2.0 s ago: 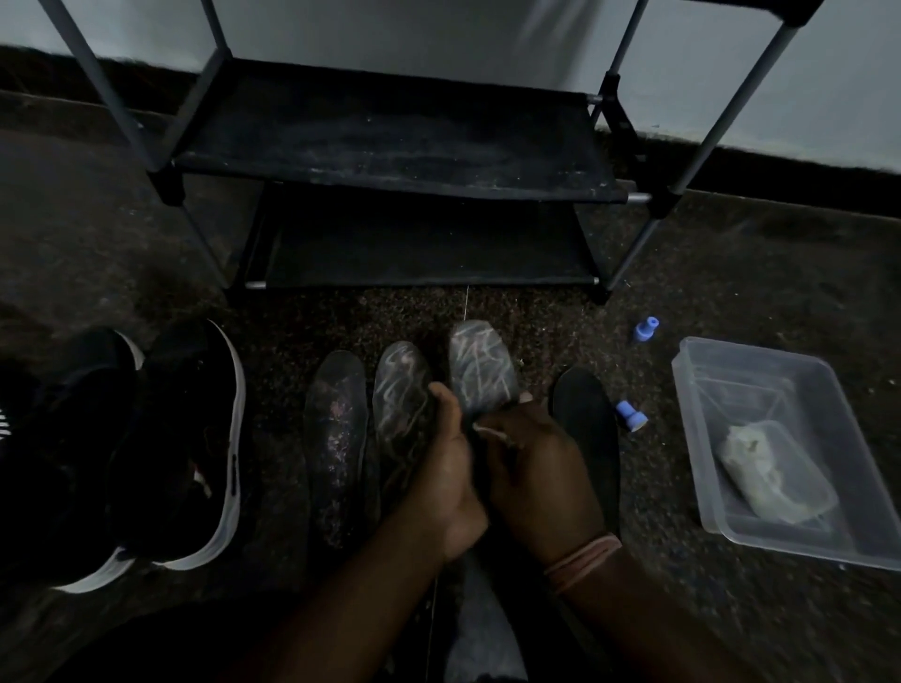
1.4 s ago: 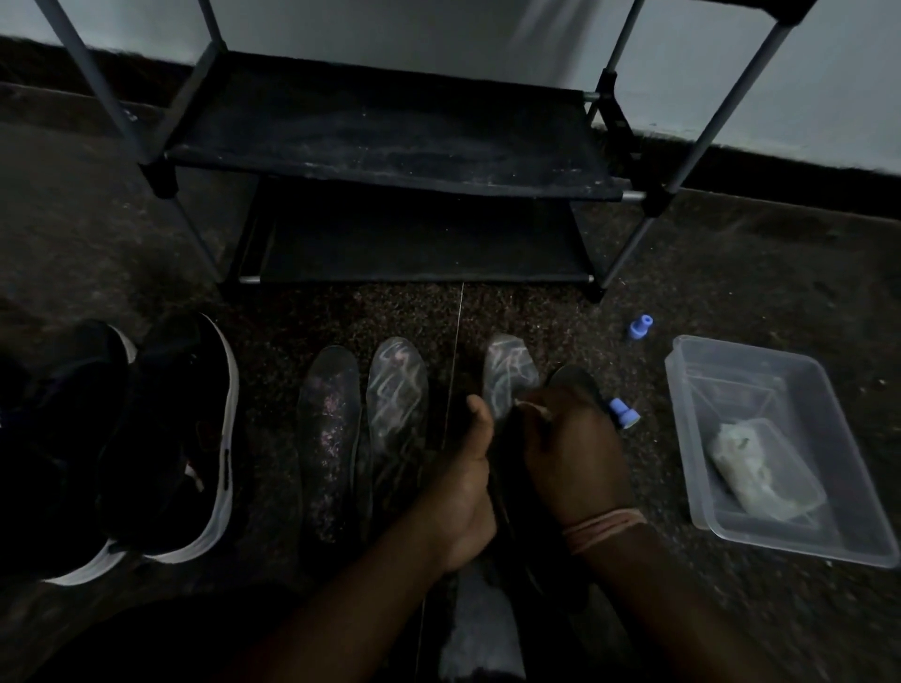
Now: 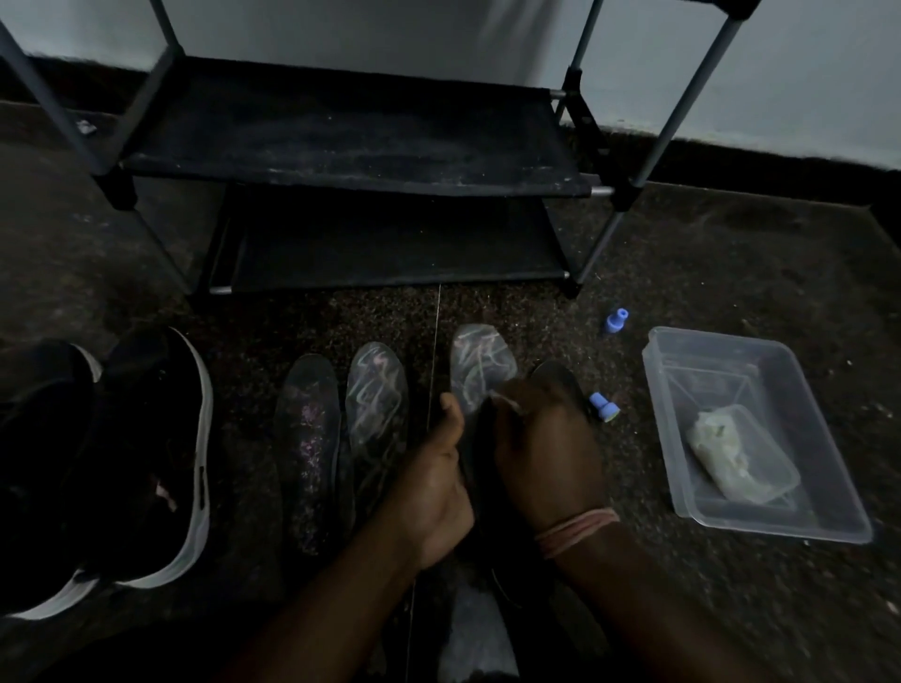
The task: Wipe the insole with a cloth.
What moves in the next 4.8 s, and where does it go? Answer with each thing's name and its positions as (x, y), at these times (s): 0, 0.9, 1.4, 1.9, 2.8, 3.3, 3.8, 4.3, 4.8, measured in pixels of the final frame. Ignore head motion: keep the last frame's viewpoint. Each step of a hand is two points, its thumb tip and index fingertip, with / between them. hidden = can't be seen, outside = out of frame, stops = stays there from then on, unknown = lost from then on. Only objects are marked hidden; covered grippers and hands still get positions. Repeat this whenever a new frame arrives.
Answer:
black insole with white scribbles: (493, 444) (461, 463) (481, 467) (462, 470) (485, 482) (487, 479) (481, 486) (496, 485) (480, 488)
small white cloth: (504, 401) (443, 432) (488, 413) (435, 435) (484, 406) (518, 391) (484, 411) (517, 391) (478, 417)
left hand: (450, 397)/(513, 398) (402, 369)/(495, 394) (425, 387)/(499, 397) (408, 375)/(475, 386) (441, 387)/(496, 399) (452, 393)/(507, 403) (448, 395)/(498, 399) (474, 407)/(507, 404) (449, 389)/(470, 381)
right hand: (505, 400)/(504, 427) (443, 436)/(430, 434) (486, 412)/(480, 425) (436, 441)/(421, 445) (483, 411)/(487, 431) (522, 396)/(516, 414) (487, 415)/(483, 433) (520, 396)/(511, 407) (478, 421)/(467, 423)

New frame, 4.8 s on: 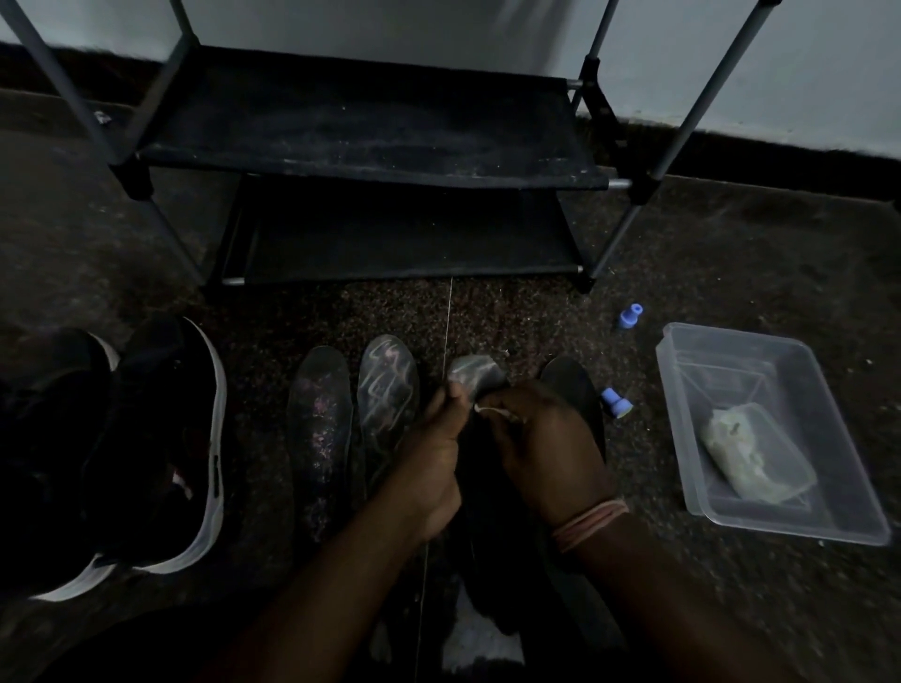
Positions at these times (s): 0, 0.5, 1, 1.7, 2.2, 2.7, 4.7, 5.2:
black insole with white scribbles: (493, 482) (499, 494) (508, 501) (507, 507) (510, 512) (492, 517) hidden (441, 503)
small white cloth: (491, 411) (512, 400) (527, 391) (508, 395) (504, 399) (491, 407) (443, 443) (507, 397)
left hand: (462, 383)/(483, 375) (488, 402)/(507, 390) (491, 404)/(514, 398) (504, 421)/(524, 399) (507, 452)/(522, 396) (503, 463)/(526, 414) unknown
right hand: (491, 415)/(480, 417) (507, 404)/(491, 402) (519, 394)/(504, 392) (503, 401)/(494, 398) (509, 406)/(493, 403) (506, 416)/(486, 410) (450, 459)/(428, 449) (489, 398)/(482, 402)

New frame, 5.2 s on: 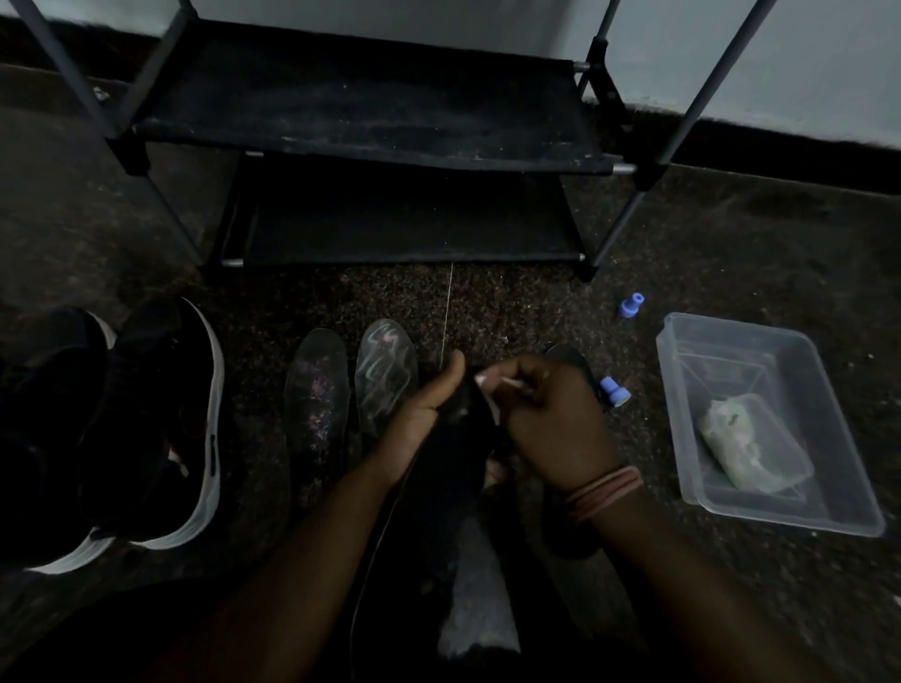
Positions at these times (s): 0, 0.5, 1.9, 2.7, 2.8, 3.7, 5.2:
black insole with white scribbles: (436, 486) (467, 474) (505, 484) (470, 440) (459, 424) (454, 377) (505, 427)
small white cloth: (504, 382) (458, 416) (514, 387) (522, 460) (504, 458) (483, 435) (524, 466)
left hand: (453, 358)/(511, 388) (429, 353)/(491, 378) (477, 385)/(531, 410) (404, 348)/(462, 359) (384, 343)/(443, 349) (429, 366)/(477, 373) (498, 429)/(498, 450)
right hand: (487, 382)/(479, 385) (470, 398)/(452, 397) (524, 388)/(515, 392) (506, 425)/(503, 423) (491, 433)/(493, 443) (495, 403)/(487, 410) (533, 424)/(547, 401)

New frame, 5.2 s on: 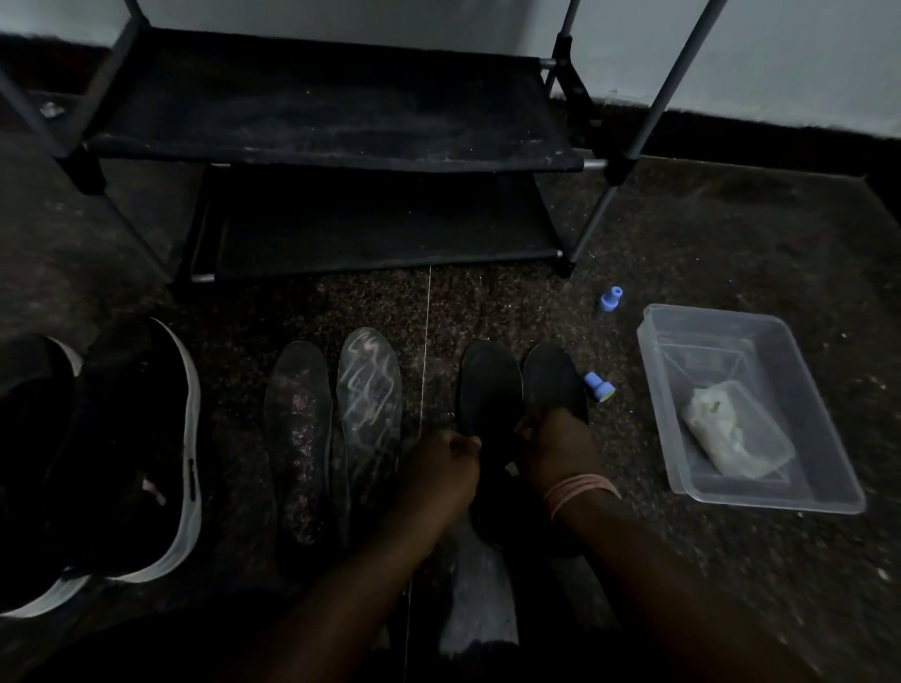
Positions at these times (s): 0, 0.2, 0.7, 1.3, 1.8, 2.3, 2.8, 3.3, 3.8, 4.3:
black insole with white scribbles: (369, 420) (369, 420) (372, 425) (361, 430) (337, 533) (313, 545) (338, 470) (381, 434) (371, 424) (356, 419)
small white cloth: (512, 468) (506, 468) (421, 522) (377, 532) (426, 649) outside (361, 615) (388, 553) (371, 568) (393, 539)
left hand: (483, 433)/(485, 454) (470, 427)/(469, 451) (357, 380)/(358, 380) (337, 485)/(353, 468) (282, 511)/(396, 504) (241, 524)/(409, 545) (319, 464)/(400, 472) (347, 460)/(433, 458) (345, 452)/(426, 437) (330, 444)/(417, 435)
right hand: (518, 425)/(532, 400) (503, 404)/(527, 385) (423, 484)/(428, 491) (370, 506)/(380, 517) (364, 618)/(381, 625) outside/(379, 671) (377, 631)/(334, 613) (397, 568)/(379, 538) (368, 587)/(372, 508) (395, 563)/(380, 536)

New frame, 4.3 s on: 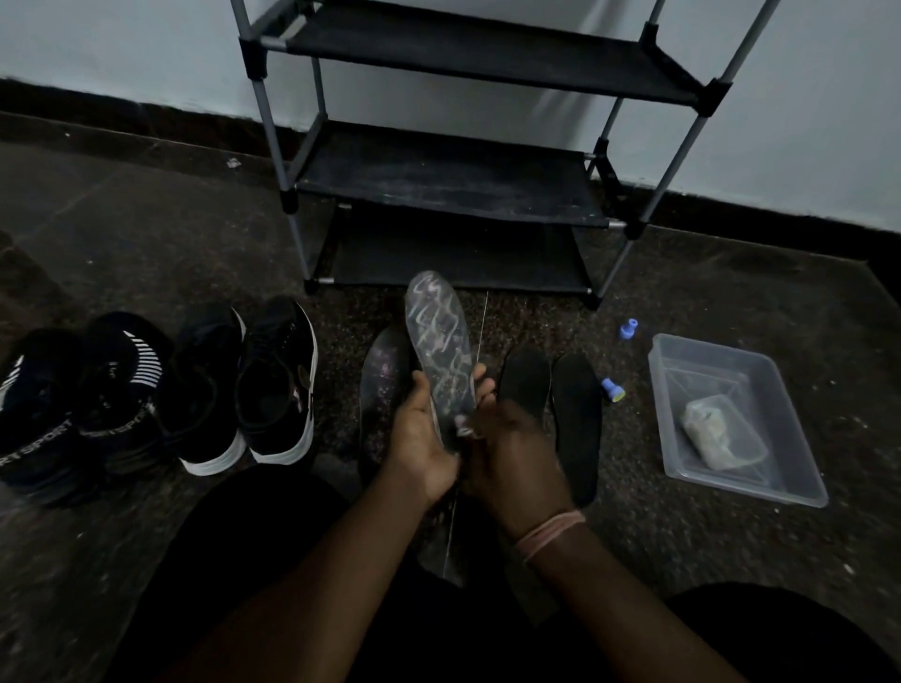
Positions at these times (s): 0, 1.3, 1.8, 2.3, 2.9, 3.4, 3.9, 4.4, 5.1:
black insole with white scribbles: (443, 359) (466, 361) (485, 362) (475, 367) (483, 365) (491, 362) (493, 357) (449, 366) (484, 373)
small white cloth: (463, 425) (447, 420) (490, 393) (461, 407) (468, 400) (493, 380) (477, 390) (474, 410) (478, 397)
left hand: (425, 373)/(480, 375) (450, 381)/(493, 386) (468, 384)/(506, 384) (462, 383)/(501, 386) (469, 387)/(502, 387) (472, 386)/(505, 384) (476, 387)/(508, 381) (425, 352)/(504, 368) (457, 367)/(515, 379)
right hand: (465, 436)/(454, 426) (457, 431)/(442, 418) (500, 407)/(505, 412) (474, 420)/(462, 421) (479, 417)/(470, 411) (499, 396)/(498, 393) (483, 397)/(475, 393) (479, 416)/(463, 411) (489, 405)/(471, 398)

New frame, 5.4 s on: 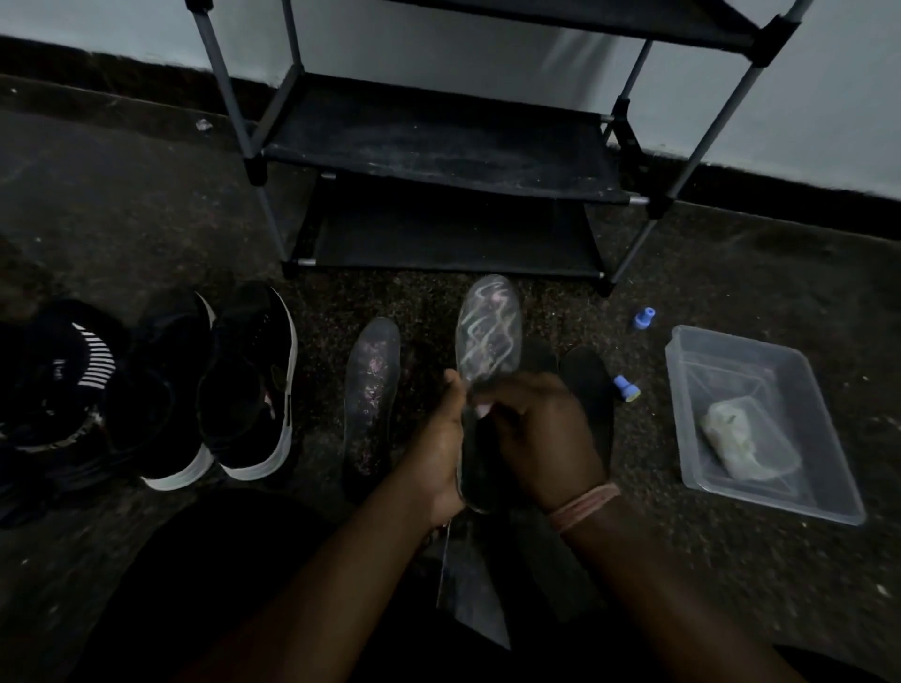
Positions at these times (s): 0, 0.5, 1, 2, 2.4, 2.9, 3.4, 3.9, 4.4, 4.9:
black insole with white scribbles: (487, 387) (464, 371) (441, 363) (432, 359) (428, 344) (476, 352) (493, 363) (495, 362) (488, 365) (471, 348)
small white cloth: (483, 410) (495, 411) (450, 442) (456, 446) (468, 428) (468, 392) (477, 399) (486, 395) (468, 409) (548, 374)
left hand: (452, 373)/(516, 389) (434, 364)/(497, 375) (418, 359)/(479, 368) (412, 353)/(474, 360) (400, 339)/(468, 339) (449, 361)/(490, 362) (471, 381)/(504, 383) (469, 380)/(509, 382) (461, 376)/(497, 376) (469, 379)/(479, 353)
right hand: (495, 418)/(472, 409) (507, 409)/(488, 405) (455, 446)/(441, 445) (461, 447)/(447, 443) (479, 424)/(455, 411) (479, 409)/(463, 382) (483, 403)/(479, 406) (489, 400)/(483, 405) (474, 415)/(464, 416) (545, 374)/(539, 373)

